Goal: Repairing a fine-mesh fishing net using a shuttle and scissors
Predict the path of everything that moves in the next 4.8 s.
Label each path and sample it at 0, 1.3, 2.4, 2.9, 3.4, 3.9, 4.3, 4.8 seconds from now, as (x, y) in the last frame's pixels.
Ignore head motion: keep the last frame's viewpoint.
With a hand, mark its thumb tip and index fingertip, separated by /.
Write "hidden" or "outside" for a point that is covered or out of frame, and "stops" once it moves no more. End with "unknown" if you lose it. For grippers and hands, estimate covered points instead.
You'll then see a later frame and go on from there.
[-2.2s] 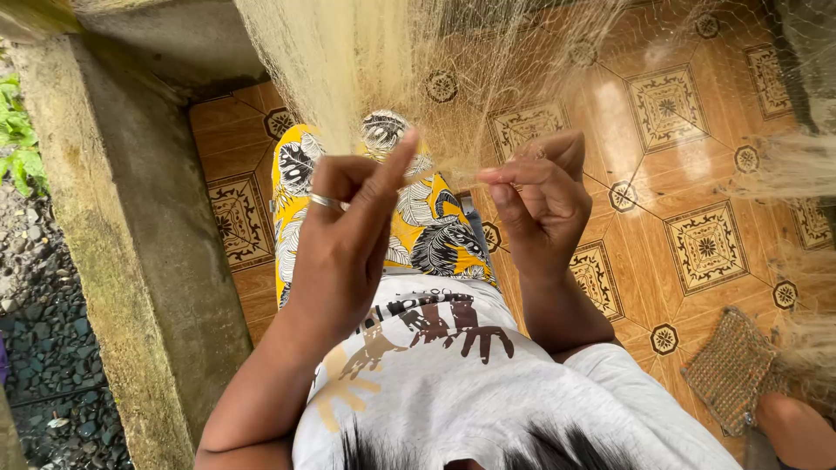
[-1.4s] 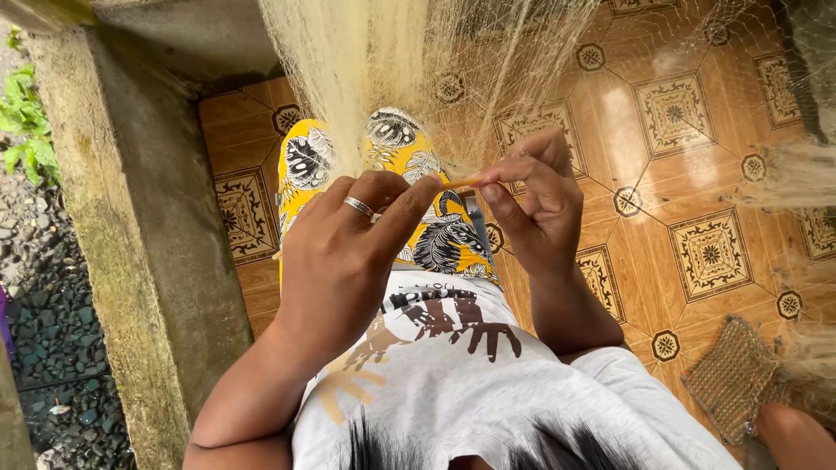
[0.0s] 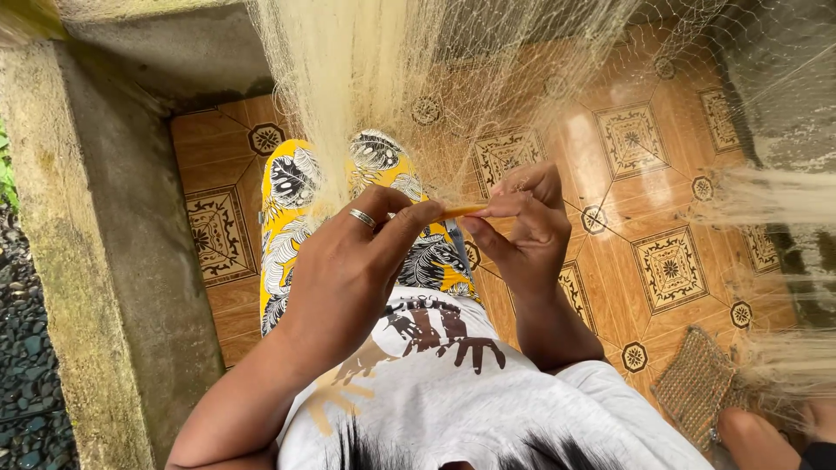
yellow netting shuttle: (449, 213) (543, 301) (514, 344) (429, 305) (334, 210) (347, 184) (325, 190) (407, 233)
pale fine-mesh fishing net: (388, 78) (384, 90) (383, 83) (387, 83) (389, 90) (390, 94) stops
left hand: (408, 235)/(439, 205) (591, 386)/(594, 370) (510, 400)/(531, 402) (434, 334)/(432, 311) (304, 260)/(296, 235) (297, 179)/(289, 185) (299, 205)/(285, 194) (420, 227)/(400, 225)
right hand: (466, 217)/(480, 216) (461, 209)/(460, 204) (529, 206)/(478, 195) (509, 185)/(474, 185) (490, 179)/(472, 167) (507, 173)/(492, 176) (505, 180)/(499, 183) (519, 186)/(490, 178)

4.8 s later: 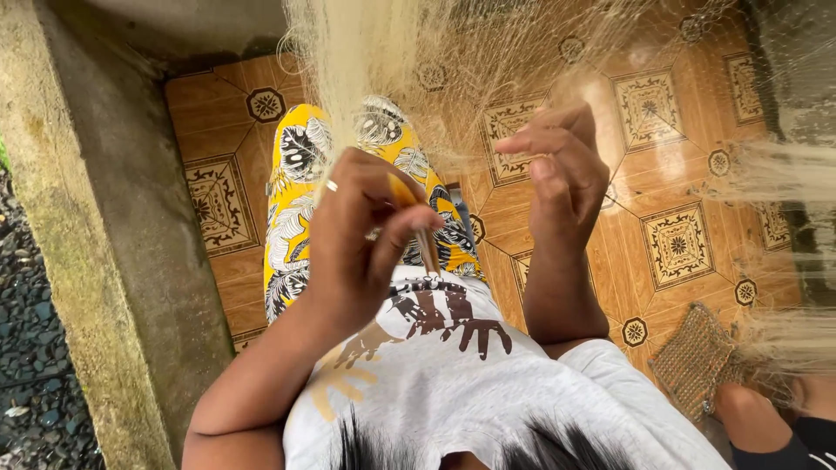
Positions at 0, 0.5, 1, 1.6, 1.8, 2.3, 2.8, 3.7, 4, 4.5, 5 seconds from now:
yellow netting shuttle: (415, 215) (486, 218) (486, 191) (457, 177) (449, 177) (460, 175) (430, 154) (442, 172) (448, 173) (438, 151) (455, 154)
pale fine-mesh fishing net: (395, 60) (393, 58) (407, 60) (396, 60) (399, 52) (408, 46) (404, 45) stops
left hand: (429, 210)/(408, 206) (491, 225)/(491, 208) (466, 200)/(485, 170) (473, 185)/(474, 159) (463, 187)/(460, 163) (479, 182)/(479, 164) (476, 174)/(463, 171) (459, 179)/(479, 162) (466, 178)/(487, 158) (484, 182)/(481, 177) (467, 177)/(471, 166)
right hand: (538, 163)/(506, 152) (531, 186)/(496, 172) (546, 179)/(493, 180) (495, 196)/(480, 185) (489, 194)/(476, 174) (495, 192)/(480, 180) (491, 187)/(473, 169) (491, 197)/(472, 176) (498, 175)/(472, 173) (507, 182)/(478, 192) (507, 178)/(477, 183)

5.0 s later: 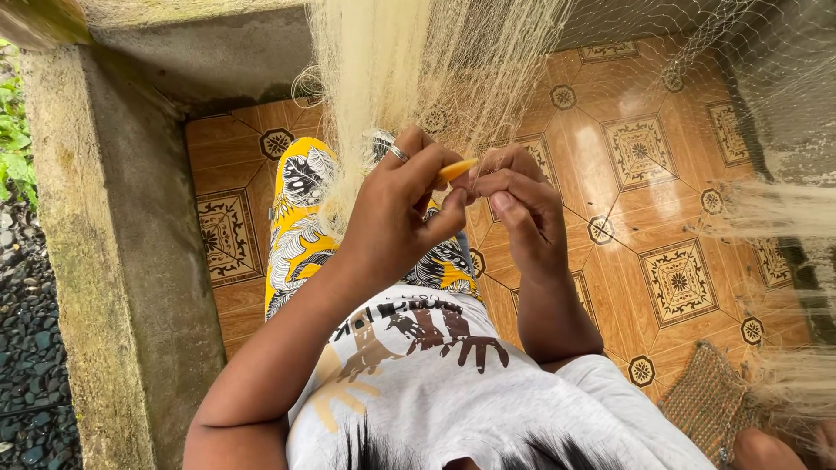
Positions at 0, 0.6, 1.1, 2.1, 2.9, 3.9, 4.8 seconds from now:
yellow netting shuttle: (451, 172) (471, 179) (446, 187) (473, 221) (441, 200) (537, 263) (473, 255)
left hand: (462, 193)/(465, 182) (476, 206)/(472, 187) (456, 206)/(447, 192) (457, 237)/(487, 194) (422, 223)/(452, 183) (505, 272)/(534, 254) (448, 269)/(488, 249)
right hand: (498, 193)/(472, 200) (538, 196)/(481, 195) (527, 186)/(467, 195) (513, 174)/(462, 169) (498, 176)/(458, 161) (482, 190)/(455, 170) (524, 166)/(488, 142)

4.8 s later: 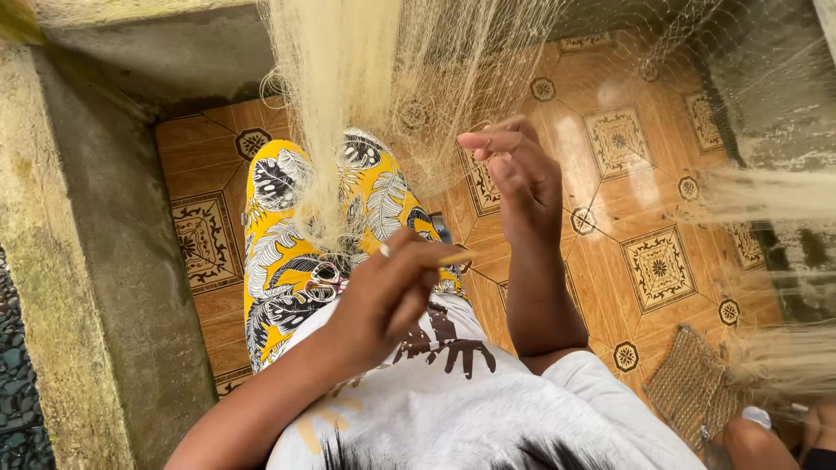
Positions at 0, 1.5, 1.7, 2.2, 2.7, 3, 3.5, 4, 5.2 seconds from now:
yellow netting shuttle: (451, 260) (439, 225) (438, 222) (437, 217) (413, 213) (395, 210) (424, 142) (407, 149) (428, 154)
pale fine-mesh fishing net: (376, 78) (359, 88) (355, 84) (354, 82) (365, 76) (367, 75) (388, 66) (376, 60) (379, 65)
left hand: (425, 275)/(465, 254) (431, 244)/(432, 223) (431, 242)/(434, 221) (430, 238)/(431, 216) (407, 250)/(423, 233) (425, 217)/(412, 182) (460, 164)/(454, 160) (442, 164)/(435, 165) (462, 163)/(454, 163)
right hand: (499, 167)/(463, 142) (466, 200)/(442, 185) (460, 199)/(441, 185) (464, 200)/(448, 198) (546, 208)/(456, 199) (451, 205)/(448, 187) (471, 189)/(469, 168) (478, 166)/(466, 147) (531, 157)/(492, 136)

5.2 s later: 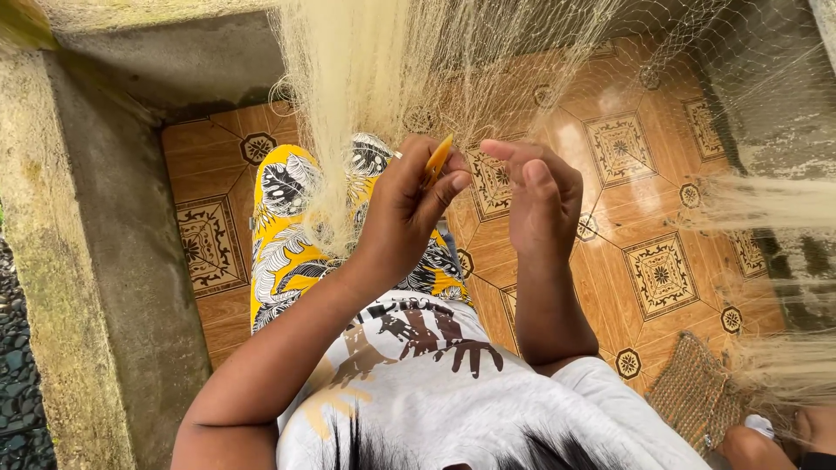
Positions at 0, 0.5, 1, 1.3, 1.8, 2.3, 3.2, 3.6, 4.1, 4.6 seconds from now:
yellow netting shuttle: (435, 162) (442, 177) (442, 182) (442, 179) (411, 160) (463, 190) (468, 189) (473, 182) (534, 187) (466, 363)
pale fine-mesh fishing net: (388, 76) (385, 78) (379, 80) (378, 79) (385, 73) (378, 78) (380, 58) (389, 32) outside (405, 7)
left hand: (468, 171)/(460, 171) (465, 181)/(462, 177) (463, 183)/(463, 177) (463, 181)/(464, 178) (427, 197)/(426, 148) (415, 212)/(449, 186) (423, 201)/(456, 186) (445, 187)/(467, 167) (529, 213)/(534, 162) (523, 331)/(521, 323)
right hand: (534, 165)/(497, 145) (516, 166)/(480, 149) (485, 180)/(477, 169) (482, 178)/(480, 167) (504, 177)/(501, 172) (503, 178)/(502, 173) (495, 185)/(493, 178) (490, 184)/(487, 174) (504, 201)/(481, 181) (487, 186)/(464, 150)

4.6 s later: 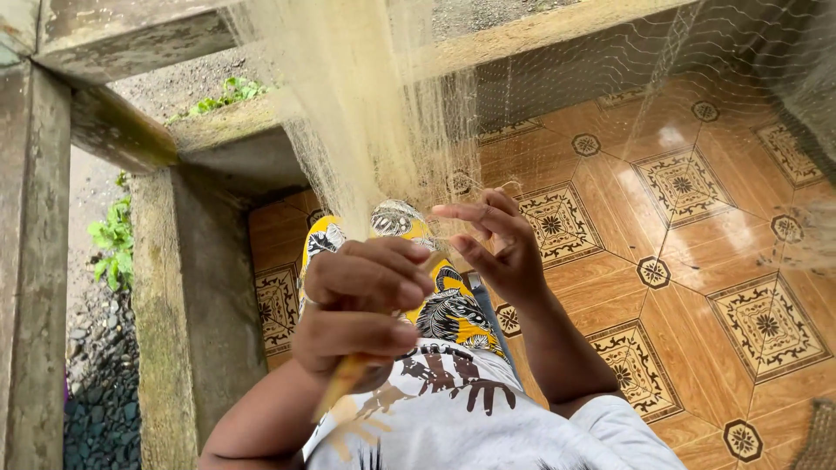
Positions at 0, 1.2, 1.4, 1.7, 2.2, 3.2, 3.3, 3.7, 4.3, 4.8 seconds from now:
yellow netting shuttle: (355, 366) (410, 273) (413, 278) (426, 296) (430, 305) (448, 306) (450, 305) (453, 305) (466, 317) (467, 313)
pale fine-mesh fishing net: (372, 111) (368, 155) (367, 157) (370, 158) (372, 158) stops
left hand: (405, 342)/(407, 337) (413, 285)/(426, 281) (428, 287)/(435, 267) (445, 314)/(446, 287) (437, 306)/(451, 301) (442, 308)/(455, 300) (441, 310)/(454, 302) (439, 310)/(452, 298) (452, 315)/(465, 305) (449, 313)/(461, 298)
right hand: (455, 236)/(440, 208) (451, 251)/(446, 239) (452, 250)/(447, 239) (454, 244)/(449, 233) (456, 252)/(452, 235) (441, 265)/(444, 251) (443, 261)/(443, 252) (458, 232)/(454, 224) (479, 261)/(472, 258) (461, 279)/(458, 277)

